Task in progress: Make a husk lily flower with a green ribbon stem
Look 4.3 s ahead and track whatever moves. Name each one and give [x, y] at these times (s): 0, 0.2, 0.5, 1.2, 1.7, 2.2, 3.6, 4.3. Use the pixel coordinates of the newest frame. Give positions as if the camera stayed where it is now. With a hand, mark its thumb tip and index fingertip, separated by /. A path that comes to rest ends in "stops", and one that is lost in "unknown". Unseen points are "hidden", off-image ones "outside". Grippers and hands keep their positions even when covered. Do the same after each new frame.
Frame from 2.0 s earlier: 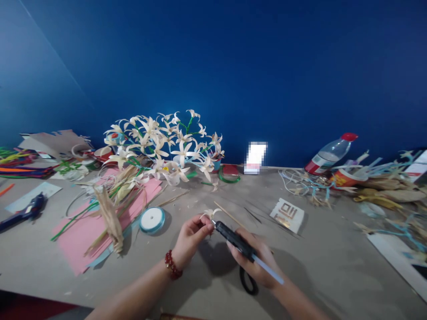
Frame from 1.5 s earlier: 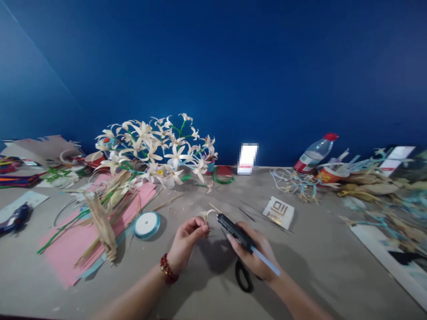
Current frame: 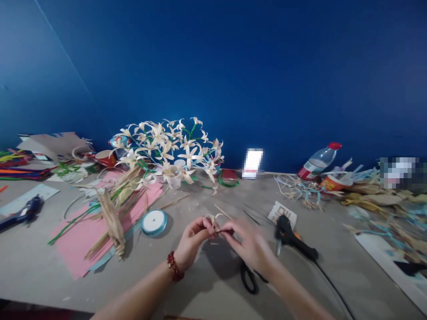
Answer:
small cream husk lily flower: [213, 223] [214, 223] [216, 224] [224, 229] stops
left hand: [215, 230]/[211, 233] [213, 231]/[210, 233] [214, 231]/[211, 232] [222, 236]/[218, 240] stops
right hand: [224, 232]/[220, 233] [223, 230]/[224, 232] [222, 230]/[225, 232] [232, 229]/[229, 232] [231, 229]/[228, 230] [230, 229]/[227, 230] [228, 233]/[226, 234] [228, 234]/[226, 236]

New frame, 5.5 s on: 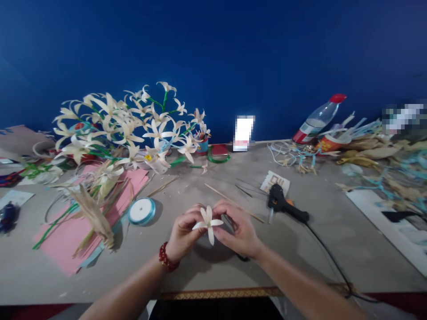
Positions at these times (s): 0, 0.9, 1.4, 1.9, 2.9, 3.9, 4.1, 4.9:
small cream husk lily flower: [208, 223] [208, 220] [209, 220] [211, 222] [210, 223] [202, 207] [198, 203] [198, 200]
left hand: [208, 227]/[209, 230] [207, 224]/[206, 227] [208, 224]/[209, 227] [212, 227]/[209, 232] [207, 229]/[208, 232] [204, 211]/[202, 215] [201, 207]/[198, 211] [199, 206]/[198, 209]
right hand: [213, 226]/[213, 222] [218, 225]/[219, 225] [218, 224]/[216, 227] [218, 228]/[218, 228] [218, 229]/[217, 225] [241, 193]/[239, 196] [262, 182]/[262, 188] [219, 204]/[217, 203]

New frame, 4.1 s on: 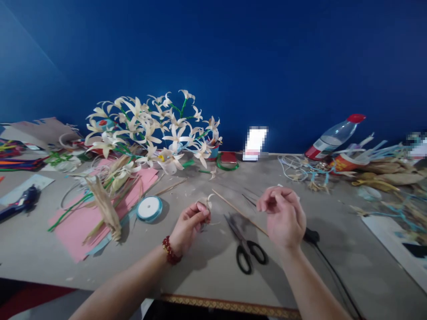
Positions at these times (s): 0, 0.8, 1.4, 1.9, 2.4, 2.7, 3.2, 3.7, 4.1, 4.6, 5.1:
small cream husk lily flower: [206, 207] [206, 205] [214, 209] [202, 202] [200, 200] [200, 199] [195, 194] [202, 200] [209, 209] [212, 220] [209, 219]
left hand: [209, 211]/[205, 215] [207, 210]/[205, 213] [215, 218]/[212, 220] [205, 210]/[203, 211] [202, 207]/[200, 209] [202, 207]/[199, 209] [197, 199]/[194, 201] [204, 203]/[202, 207] [207, 214]/[207, 218] [208, 223]/[213, 225] [207, 224]/[210, 224]
right hand: [273, 194]/[272, 200] [226, 211]/[224, 210] [219, 215]/[219, 220] [232, 211]/[237, 223] [405, 220]/[402, 233] [342, 215]/[336, 215] unknown

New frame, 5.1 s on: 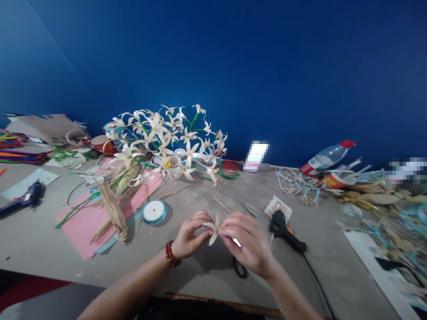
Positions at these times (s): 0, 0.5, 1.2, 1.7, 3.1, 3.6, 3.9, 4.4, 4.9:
small cream husk lily flower: [215, 229] [215, 228] [214, 225] [216, 227] [213, 233] [213, 231] [211, 226] [216, 217] [226, 222]
left hand: [213, 234]/[215, 234] [212, 232]/[213, 234] [212, 230]/[210, 233] [212, 231]/[214, 232] [212, 235]/[213, 237] [211, 232]/[213, 234] [208, 229]/[210, 230] [215, 226]/[213, 227] [223, 234]/[216, 228]
right hand: [226, 234]/[221, 236] [225, 235]/[219, 236] [223, 234]/[218, 232] [256, 234]/[246, 236] [219, 235]/[220, 242] [222, 237]/[219, 245] [234, 237]/[228, 240] [228, 232]/[226, 230] [227, 232]/[227, 232]

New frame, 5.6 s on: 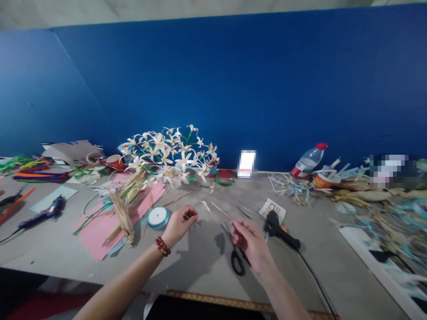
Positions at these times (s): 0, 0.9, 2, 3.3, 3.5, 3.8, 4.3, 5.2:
small cream husk lily flower: [206, 206] [206, 207] [210, 211] [215, 209] stops
left hand: [197, 217]/[197, 217] [203, 212]/[204, 215] [207, 213]/[207, 216] [200, 214]/[203, 211] [220, 218]/[220, 199] [233, 212]/[231, 216] [211, 223]/[220, 223] [226, 245]/[241, 241]
right hand: [235, 224]/[233, 226] [240, 219]/[237, 221] [211, 217]/[209, 213] [221, 202]/[218, 188] [219, 205]/[215, 187] [224, 198]/[222, 182] [224, 203]/[216, 196] [239, 213]/[238, 219]

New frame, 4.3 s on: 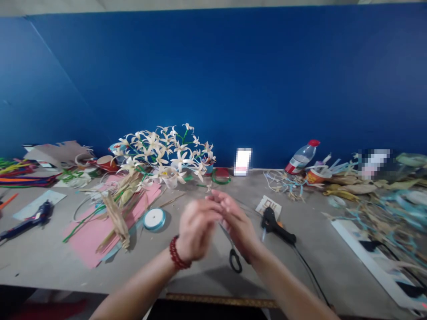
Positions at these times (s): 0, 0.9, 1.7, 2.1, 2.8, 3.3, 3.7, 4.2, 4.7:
left hand: [210, 223]/[219, 223] [225, 244]/[240, 239] [221, 230]/[225, 213] [213, 219]/[221, 208] [214, 212]/[217, 206] [213, 221]/[216, 212] [232, 226]/[237, 217] [193, 201]/[198, 212] [233, 232]/[242, 233]
right hand: [222, 202]/[213, 196] [237, 211]/[236, 218] [232, 218]/[234, 241] [218, 227]/[222, 243] [208, 238]/[213, 251] [257, 207]/[254, 215] [233, 219]/[233, 224] [245, 213]/[221, 213] [242, 214]/[215, 217]

